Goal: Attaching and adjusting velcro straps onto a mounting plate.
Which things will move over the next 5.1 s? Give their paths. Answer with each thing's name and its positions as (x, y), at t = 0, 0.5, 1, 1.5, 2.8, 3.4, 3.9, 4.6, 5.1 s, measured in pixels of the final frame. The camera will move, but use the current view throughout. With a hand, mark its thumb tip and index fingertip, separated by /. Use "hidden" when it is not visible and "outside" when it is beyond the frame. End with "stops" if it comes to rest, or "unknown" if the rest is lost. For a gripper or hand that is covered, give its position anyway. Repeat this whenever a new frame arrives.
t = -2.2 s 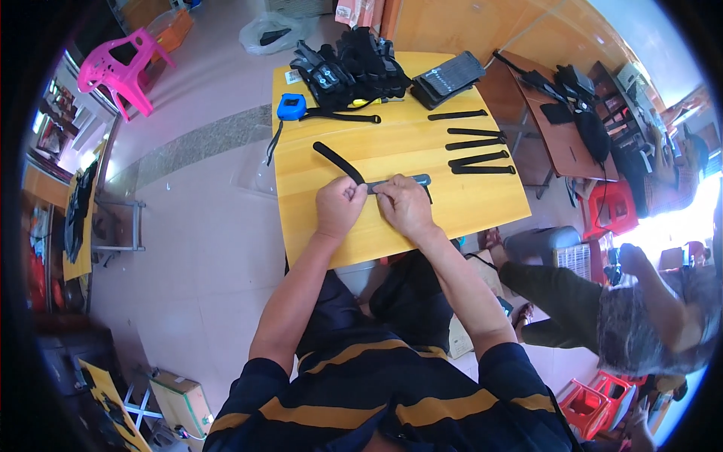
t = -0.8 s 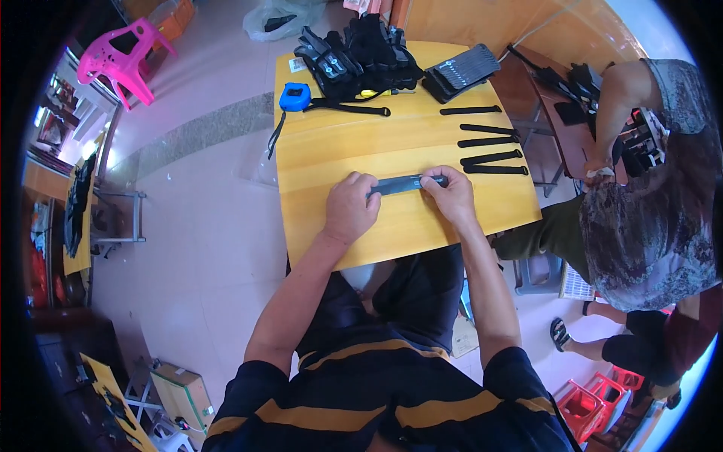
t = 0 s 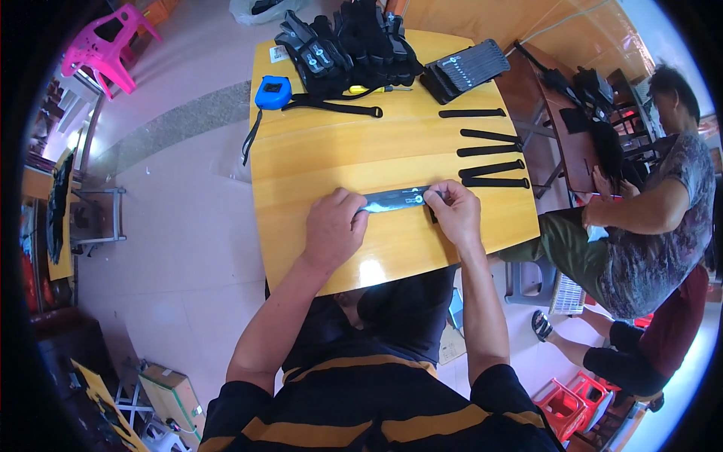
black velcro strap with white logo: hidden hidden hidden hidden hidden hidden hidden (338, 154) (332, 239)
left hand: (363, 213)/(361, 205) (363, 215)/(362, 207) (363, 211)/(362, 203) (351, 201)/(356, 183) (301, 125)/(300, 109) (300, 115)/(296, 117) (313, 133)/(310, 135) (329, 177)/(325, 172) (308, 262)/(305, 258)
right hand: (427, 193)/(430, 195) (429, 193)/(435, 198) (434, 190)/(451, 194) (360, 249)/(384, 199) (390, 235)/(427, 195) (393, 229)/(420, 194) (354, 138)/(344, 111) (324, 116)/(313, 106) (326, 113)/(313, 104)

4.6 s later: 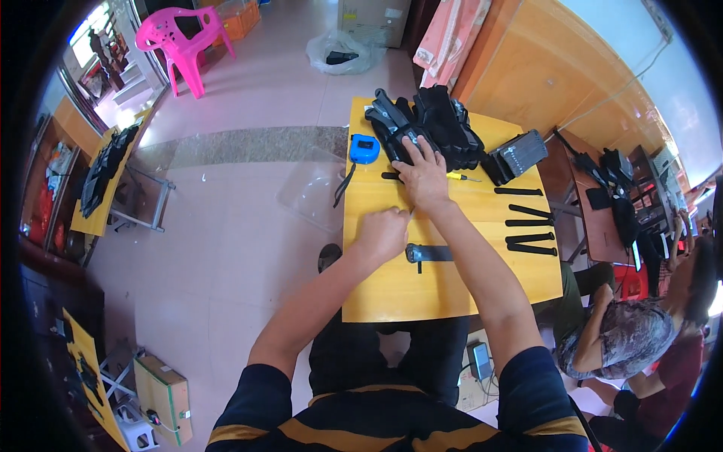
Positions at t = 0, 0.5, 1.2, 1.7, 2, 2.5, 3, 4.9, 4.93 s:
black velcro strap with white logo: (411, 211) (406, 277) (419, 317) (452, 296) (448, 289) (452, 273) (449, 265) stops
left hand: (400, 229)/(398, 225) (382, 292)/(379, 289) (420, 305)/(421, 273) (408, 310)/(411, 306) (406, 289)/(406, 288) (404, 271)/(403, 268) (401, 263)/(399, 261) (401, 266)/(394, 265) (401, 266)/(395, 266)
right hand: (403, 177)/(395, 167) (405, 176)/(395, 165) (415, 308)/(408, 301) (465, 287)/(462, 278) (481, 286)/(477, 280) (491, 269)/(493, 270) (486, 262)/(488, 259) stops

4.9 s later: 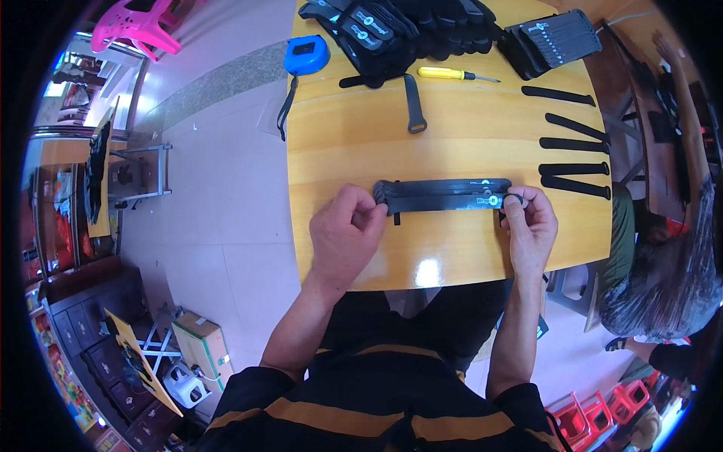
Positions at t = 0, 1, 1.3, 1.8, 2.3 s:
left hand: (379, 209)/(366, 211) (381, 206)/(369, 210) (382, 205)/(371, 207) (381, 204)/(374, 204) (398, 202)/(373, 204)

